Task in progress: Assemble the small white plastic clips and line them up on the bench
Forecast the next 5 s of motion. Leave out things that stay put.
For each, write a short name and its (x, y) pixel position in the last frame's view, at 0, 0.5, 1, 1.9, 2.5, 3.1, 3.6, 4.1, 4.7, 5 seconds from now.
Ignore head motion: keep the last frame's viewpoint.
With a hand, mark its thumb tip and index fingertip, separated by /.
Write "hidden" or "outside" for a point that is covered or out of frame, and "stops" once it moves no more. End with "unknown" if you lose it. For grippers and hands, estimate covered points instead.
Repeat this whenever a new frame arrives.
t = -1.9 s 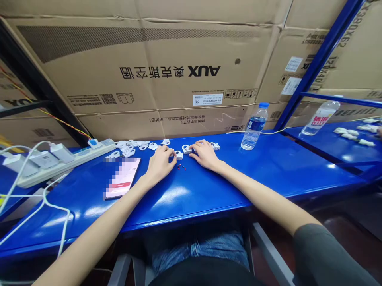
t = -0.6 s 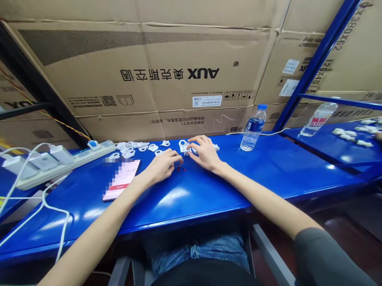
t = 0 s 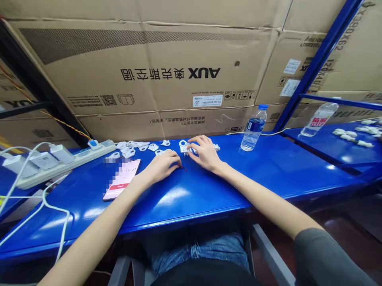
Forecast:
small white plastic clip: (184, 146) (182, 149) (182, 151) (180, 150) (179, 151) (180, 150) (179, 150) (177, 151) stops
left hand: (178, 163)/(181, 167) (177, 158)/(179, 159) (180, 160)/(179, 164) (179, 153)/(177, 155) (176, 152)/(176, 153) (174, 154)/(177, 152) (167, 156)/(167, 154) (165, 159)/(165, 158) (170, 157)/(166, 157) (171, 155)/(170, 155)
right hand: (189, 151)/(187, 150) (188, 153)/(187, 153) (187, 154)/(186, 154) (186, 155)/(184, 154) (184, 156)/(182, 154) (184, 155)/(183, 154) (183, 153)/(182, 152) (179, 152)/(180, 151) (180, 154)/(180, 153) (183, 153)/(180, 149)

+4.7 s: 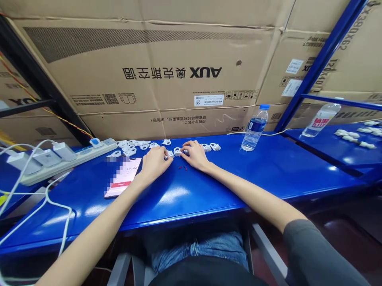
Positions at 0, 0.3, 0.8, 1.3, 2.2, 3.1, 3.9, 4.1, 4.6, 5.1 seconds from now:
small white plastic clip: (169, 154) (172, 150) (179, 147) (182, 143) (181, 143) (177, 145) (178, 144) (178, 143) (172, 144) (169, 151)
left hand: (171, 156)/(167, 156) (172, 154)/(171, 153) (177, 153)/(178, 152) (177, 161)/(178, 163) (175, 148)/(176, 149) (175, 147)/(173, 149) (174, 151)/(175, 148) (175, 152)/(176, 149) (169, 148)/(170, 147) (165, 152)/(166, 150)
right hand: (180, 153)/(180, 152) (183, 153)/(180, 148) (185, 154)/(183, 151) (190, 149)/(187, 147) (188, 149)/(186, 147) (184, 151)/(180, 150) (185, 150)/(182, 149) (185, 150)/(183, 148) stops

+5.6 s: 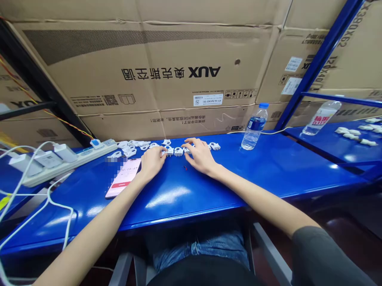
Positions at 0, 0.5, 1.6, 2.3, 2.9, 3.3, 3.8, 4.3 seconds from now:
small white plastic clip: hidden hidden hidden (156, 155) (156, 157) (159, 139) (181, 144) (183, 143)
left hand: (165, 153)/(166, 151) (159, 156)/(159, 148) (166, 153)/(164, 153) (157, 156)/(156, 152) (151, 161)/(151, 158) (157, 146)/(156, 144) (178, 151)/(178, 150) (185, 165)/(185, 165)

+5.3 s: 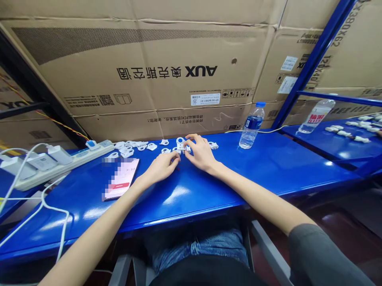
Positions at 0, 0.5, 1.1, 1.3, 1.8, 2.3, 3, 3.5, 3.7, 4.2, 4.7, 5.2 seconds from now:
small white plastic clip: (181, 144) (181, 144) (181, 144) (180, 145) (177, 145) (176, 145) (176, 144) (176, 146) (171, 144) (155, 154) stops
left hand: (179, 158)/(179, 163) (176, 168)/(177, 169) (178, 164)/(178, 166) (173, 152)/(173, 153) (175, 148)/(175, 149) (174, 148)/(175, 148) (175, 148)/(174, 146) (176, 153)/(176, 151) (172, 151)/(171, 149) (152, 153)/(151, 154) (152, 150)/(153, 150) (181, 169)/(176, 156)

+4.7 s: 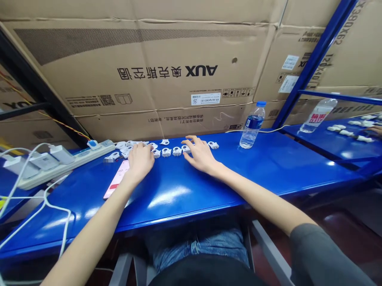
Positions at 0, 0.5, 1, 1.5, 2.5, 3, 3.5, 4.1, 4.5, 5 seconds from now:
small white plastic clip: (214, 145) (214, 145) (214, 145) (214, 145) (214, 145) (214, 145) (214, 145) (213, 145) (213, 146) (207, 137)
left hand: (153, 150)/(153, 150) (181, 169)/(176, 155) (187, 177)/(177, 165) (186, 181)/(178, 167) (148, 176)/(158, 168) (158, 159)/(165, 154) (186, 184)/(181, 163) (185, 173)/(184, 171) (188, 166)/(188, 169) (183, 160)/(184, 160)
right hand: (185, 151)/(182, 143) (196, 160)/(199, 147) (193, 177)/(196, 163) (194, 179)/(196, 165) (224, 165)/(207, 154) (216, 152)/(203, 151) (189, 186)/(188, 164) (208, 152)/(205, 137) (214, 150)/(213, 144) (210, 142)/(209, 139)

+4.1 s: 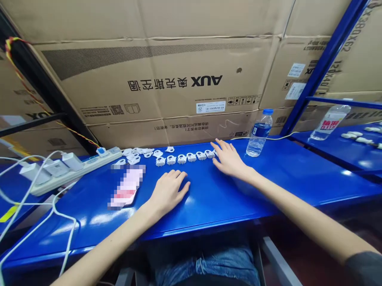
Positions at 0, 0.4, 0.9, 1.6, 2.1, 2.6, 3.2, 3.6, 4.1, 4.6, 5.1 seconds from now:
small white plastic clip: (219, 153) (219, 153) (213, 144) (191, 159) (204, 146) (219, 151) (219, 152) hidden hidden hidden (220, 152)
small white plastic clip: (210, 154) (210, 154) (210, 154) (210, 154) (210, 154) (210, 154) (210, 154) (211, 154) (211, 154) (194, 157) (191, 162)
left hand: (190, 181)/(189, 179) (194, 174)/(194, 177) (188, 168)/(190, 168) (187, 164)/(186, 165) (189, 167)/(188, 168) (189, 176)/(190, 177) (189, 176)/(191, 177) (189, 174)/(190, 176) (189, 175)/(191, 176) (186, 167)/(188, 165) (187, 167)/(186, 168)
right hand: (214, 160)/(211, 144) (220, 158)/(219, 151) (216, 150)/(215, 146) (194, 166)/(192, 159) (203, 154)/(205, 149) (221, 153)/(223, 150) (221, 153)/(222, 149) (211, 156)/(213, 151) (210, 157)/(211, 153) (200, 163)/(195, 158) (195, 169)/(190, 164)

